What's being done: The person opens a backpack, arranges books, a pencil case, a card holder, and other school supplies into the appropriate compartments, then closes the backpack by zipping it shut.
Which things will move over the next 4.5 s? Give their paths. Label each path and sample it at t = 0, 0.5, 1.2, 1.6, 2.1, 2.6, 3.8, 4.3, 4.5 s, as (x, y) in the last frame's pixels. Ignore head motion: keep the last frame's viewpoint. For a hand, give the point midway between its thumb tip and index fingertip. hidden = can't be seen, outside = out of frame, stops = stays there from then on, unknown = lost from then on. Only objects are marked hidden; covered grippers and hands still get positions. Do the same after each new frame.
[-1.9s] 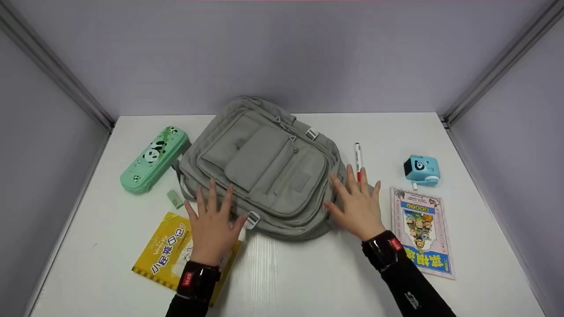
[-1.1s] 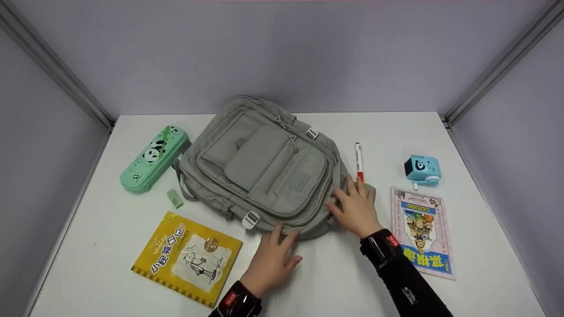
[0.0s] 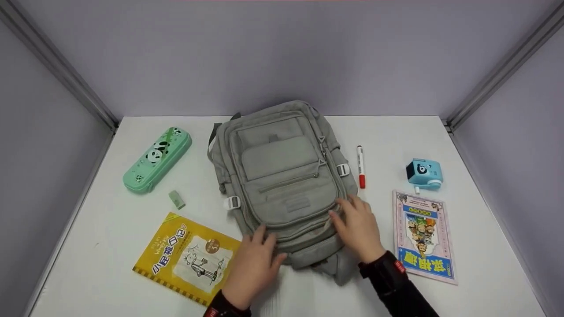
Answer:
gray backpack: (282, 180) (285, 180) (301, 180) (300, 180) (300, 179) (305, 176) stops
left hand: (279, 245) (287, 251) (250, 210) (274, 231) (302, 265) (286, 249) (312, 238) (312, 236) (306, 239)
right hand: (330, 211) (338, 222) (291, 250) (339, 202) (354, 200) (352, 210) (326, 223) stops

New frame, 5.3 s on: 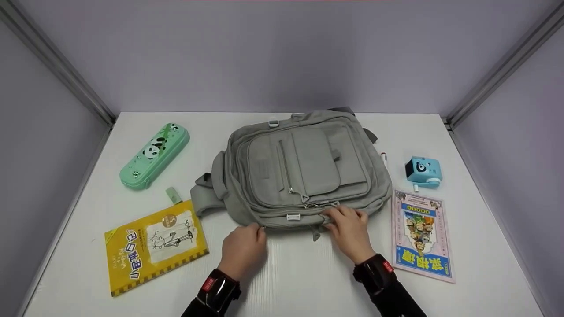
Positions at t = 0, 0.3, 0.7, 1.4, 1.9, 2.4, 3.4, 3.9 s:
left hand: (258, 236) (252, 232) (251, 233) (236, 222) (227, 219) (235, 219) (237, 225) (223, 227)
right hand: (323, 220) (311, 220) (268, 230) (285, 235) (301, 234) (327, 225) (288, 242) (321, 233)

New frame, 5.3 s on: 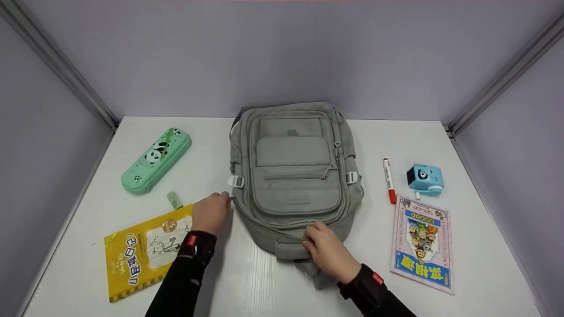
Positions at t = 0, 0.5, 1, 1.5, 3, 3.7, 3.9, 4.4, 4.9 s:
left hand: (225, 201) (225, 180) (226, 188) (231, 238) (230, 269) (200, 261) (156, 259) (130, 269) (132, 270)
right hand: (304, 243) (303, 245) (310, 236) (347, 220) (341, 204) (357, 136) (356, 136) (355, 139) (355, 142)

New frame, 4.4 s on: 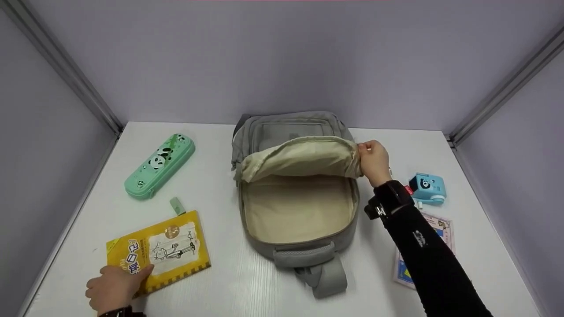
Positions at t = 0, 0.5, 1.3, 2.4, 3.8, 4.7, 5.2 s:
yellow book: (158, 257) (156, 257) (154, 264) (269, 221) (305, 185) stops
left hand: (130, 276) (132, 277) (115, 281) (245, 236) unknown
right hand: (359, 147) (360, 149) (360, 151) (363, 141) (356, 149) (386, 192) (442, 265)

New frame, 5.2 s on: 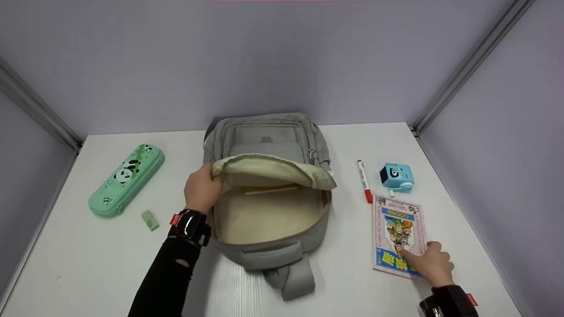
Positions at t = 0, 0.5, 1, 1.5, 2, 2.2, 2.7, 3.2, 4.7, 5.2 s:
pink and blue illustrated book: (400, 236) (401, 238) (410, 244) (330, 238) (278, 201) (275, 195) (270, 186) (267, 191) hidden hidden
left hand: (215, 176) (215, 171) (214, 167) (211, 160) (211, 160) (211, 161) (210, 163) (212, 178) (224, 226) (210, 202)
right hand: (415, 248) (413, 257) (436, 255) (360, 239) (303, 202) (297, 194) (291, 186) (334, 201) (318, 214) (278, 280)

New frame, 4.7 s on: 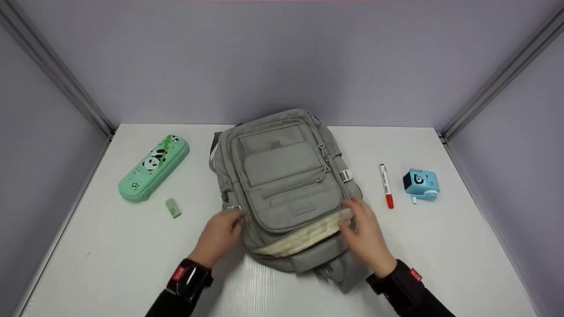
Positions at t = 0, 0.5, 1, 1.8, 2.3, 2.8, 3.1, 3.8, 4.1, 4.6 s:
left hand: (243, 219) (230, 195) (235, 212) (250, 228) (254, 225) (252, 224) (252, 224) (253, 226) (253, 227) (258, 230)
right hand: (338, 215) (293, 277) (320, 259) (336, 228) (257, 256) (260, 242) (267, 248) (311, 260) (341, 252) (349, 244)

